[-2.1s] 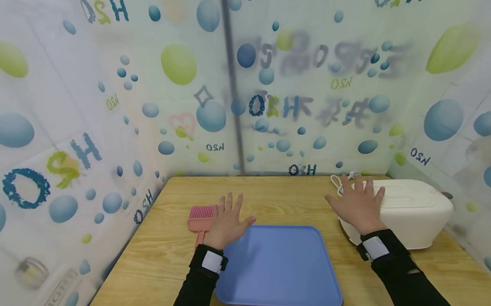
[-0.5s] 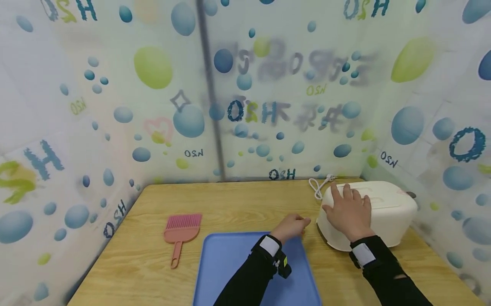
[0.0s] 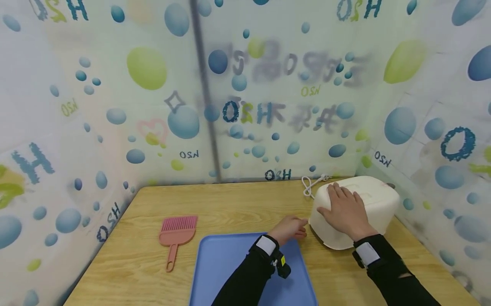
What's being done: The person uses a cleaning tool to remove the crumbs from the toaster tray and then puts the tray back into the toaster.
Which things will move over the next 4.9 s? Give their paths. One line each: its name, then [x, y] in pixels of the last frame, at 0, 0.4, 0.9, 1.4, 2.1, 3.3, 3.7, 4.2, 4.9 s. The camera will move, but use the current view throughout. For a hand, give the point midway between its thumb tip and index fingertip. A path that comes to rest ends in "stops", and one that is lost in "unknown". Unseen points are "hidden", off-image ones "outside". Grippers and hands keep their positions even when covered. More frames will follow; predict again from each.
white toaster: [357, 211] [347, 207] [339, 205] stops

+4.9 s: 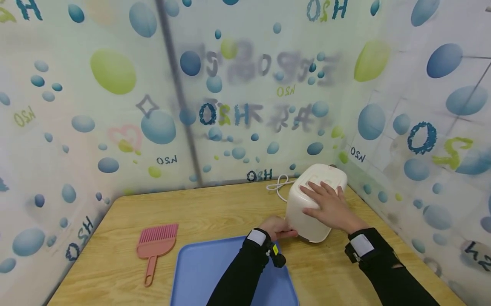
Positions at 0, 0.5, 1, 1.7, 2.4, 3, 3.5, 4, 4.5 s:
metal crumb tray: hidden [302, 240] [301, 240] [300, 239] [299, 239] [298, 240] [297, 241] [295, 243] [293, 245]
left hand: [301, 228] [299, 229] [297, 229] [293, 231] [294, 233] [292, 235] [289, 237] [285, 239] [284, 241]
right hand: [308, 198] [307, 198] [312, 195] [332, 238] [314, 243] [310, 247] [309, 250] [305, 254] [302, 259]

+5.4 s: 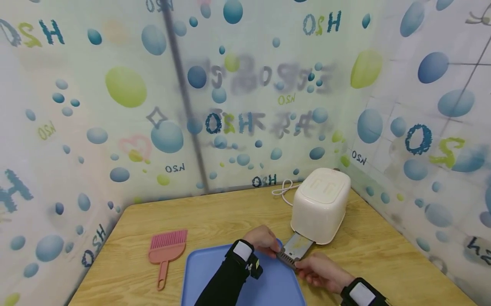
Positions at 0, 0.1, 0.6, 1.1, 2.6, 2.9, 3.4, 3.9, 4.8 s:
metal crumb tray: [295, 249] [295, 249] [295, 250] [290, 251] [268, 233] [261, 224] [254, 212] [250, 210] [248, 209]
left hand: [285, 251] [284, 251] [283, 251] [277, 252] [260, 247] [256, 239] [251, 227] [248, 225] [257, 225]
right hand: [301, 270] [301, 271] [300, 270] [293, 273] [279, 257] [274, 245] [270, 227] [267, 223] [273, 213]

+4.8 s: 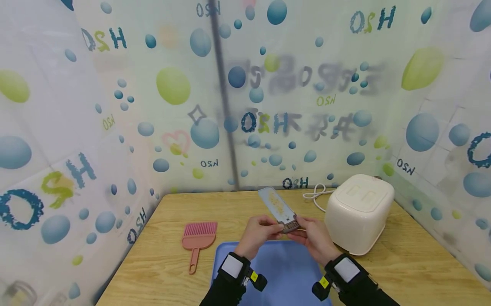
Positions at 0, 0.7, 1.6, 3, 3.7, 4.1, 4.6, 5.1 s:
metal crumb tray: [278, 209] [291, 211] [292, 219] [288, 233] [287, 238] [286, 238] [284, 239] [277, 241]
pink hand brush: [199, 241] [199, 241] [201, 240] [204, 239] [204, 229] [199, 219] [200, 210] [215, 195]
left hand: [287, 226] [240, 225] [201, 245] [207, 251] [205, 235] [200, 223] [201, 210] [219, 196]
right hand: [304, 216] [319, 212] [322, 215] [312, 221] [310, 225] [309, 224] [308, 226] [301, 227]

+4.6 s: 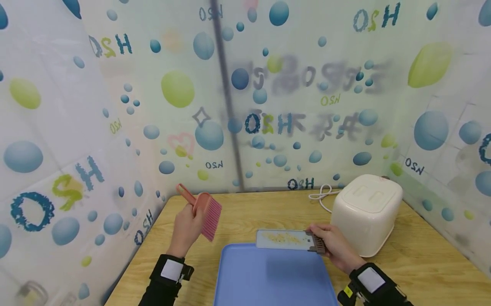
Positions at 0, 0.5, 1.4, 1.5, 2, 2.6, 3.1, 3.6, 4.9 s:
metal crumb tray: [289, 241] [282, 242] [278, 245] [278, 244] [296, 244] [293, 242] [287, 240] [287, 241] [289, 245]
pink hand brush: [204, 211] [219, 196] [265, 210] [269, 214] [274, 221] [269, 223] [264, 222] [263, 223] [253, 226]
left hand: [206, 211] [223, 198] [271, 209] [274, 210] [278, 219] [274, 218] [268, 216] [268, 216] [257, 219]
right hand: [313, 227] [306, 228] [299, 229] [299, 229] [299, 229] [301, 228] [303, 227] [305, 228] [313, 231]

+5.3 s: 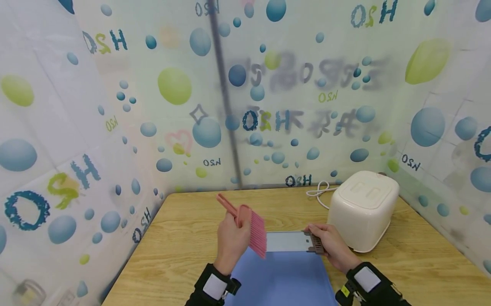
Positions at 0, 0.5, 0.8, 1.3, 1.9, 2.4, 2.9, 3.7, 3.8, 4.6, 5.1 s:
metal crumb tray: [288, 241] [291, 243] [293, 243] [294, 243] [285, 244] [280, 244] [299, 242] [297, 242] [298, 242] [293, 242] [288, 242]
pink hand brush: [246, 224] [243, 225] [242, 226] [239, 222] [252, 214] [265, 213] [272, 216] [273, 222] [273, 222] [268, 224] [262, 224]
left hand: [251, 216] [247, 218] [245, 221] [243, 218] [254, 210] [269, 207] [275, 210] [277, 215] [277, 215] [273, 216] [266, 217]
right hand: [312, 228] [314, 228] [315, 230] [317, 229] [308, 229] [301, 228] [297, 229] [298, 227] [298, 227] [301, 228] [302, 228]

